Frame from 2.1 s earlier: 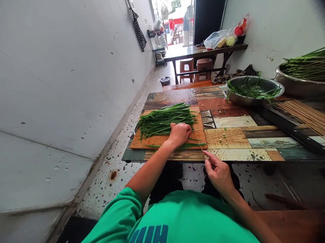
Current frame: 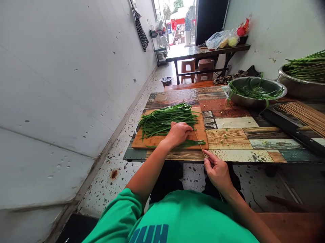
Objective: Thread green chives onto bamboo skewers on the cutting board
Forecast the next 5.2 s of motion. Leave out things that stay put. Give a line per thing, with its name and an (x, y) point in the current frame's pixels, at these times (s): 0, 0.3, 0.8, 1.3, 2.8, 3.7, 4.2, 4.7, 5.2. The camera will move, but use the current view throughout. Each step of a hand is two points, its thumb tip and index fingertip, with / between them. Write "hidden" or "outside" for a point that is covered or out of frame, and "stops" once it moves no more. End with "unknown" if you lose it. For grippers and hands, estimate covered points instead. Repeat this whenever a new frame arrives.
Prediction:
left hand: (189, 132)/(193, 134) (189, 130)/(189, 132) (189, 131)/(191, 132) (187, 131)/(189, 132) (189, 134)/(192, 135) (186, 129)/(185, 129) (184, 130)/(184, 131) (187, 129)/(187, 131) (188, 130)/(190, 131)

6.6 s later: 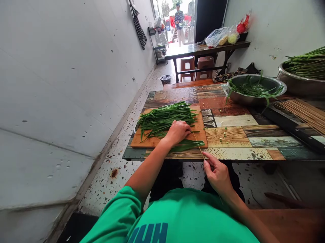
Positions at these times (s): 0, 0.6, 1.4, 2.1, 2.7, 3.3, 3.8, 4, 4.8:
left hand: (190, 132)/(190, 132) (190, 131)/(188, 131) (190, 128)/(190, 129) (191, 130)/(193, 128) (191, 130)/(193, 129) (195, 135)/(198, 136) (189, 130)/(190, 130) (190, 129)/(192, 128) (190, 129)/(193, 129)

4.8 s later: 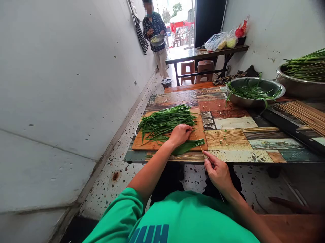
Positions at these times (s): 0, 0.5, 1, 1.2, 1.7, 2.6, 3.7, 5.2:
left hand: (190, 131)/(193, 131) (186, 132)/(189, 132) (184, 128)/(186, 128) (178, 122)/(179, 122) (199, 107)/(204, 105) (185, 128)/(185, 130) (189, 129)/(190, 130) (183, 126)/(183, 124)

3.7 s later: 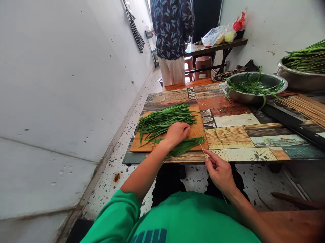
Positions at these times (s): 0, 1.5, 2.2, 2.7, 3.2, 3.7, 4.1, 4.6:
left hand: (189, 128)/(190, 129) (182, 126)/(182, 124) (187, 127)/(189, 127) (188, 132)/(190, 130) (189, 130)/(191, 129) (189, 130)/(192, 130) (190, 134)/(194, 133) (188, 128)/(189, 129)

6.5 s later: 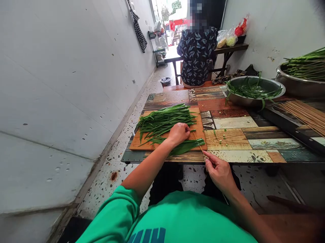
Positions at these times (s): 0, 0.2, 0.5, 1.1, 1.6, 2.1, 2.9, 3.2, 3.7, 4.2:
left hand: (187, 132)/(189, 132) (188, 132)/(190, 132) (188, 132)/(190, 132) (188, 132)/(191, 132) (188, 133)/(191, 132) (189, 134)/(192, 135) (183, 128)/(183, 126) (182, 123)/(181, 121) (182, 123)/(183, 122) (186, 132)/(188, 130)

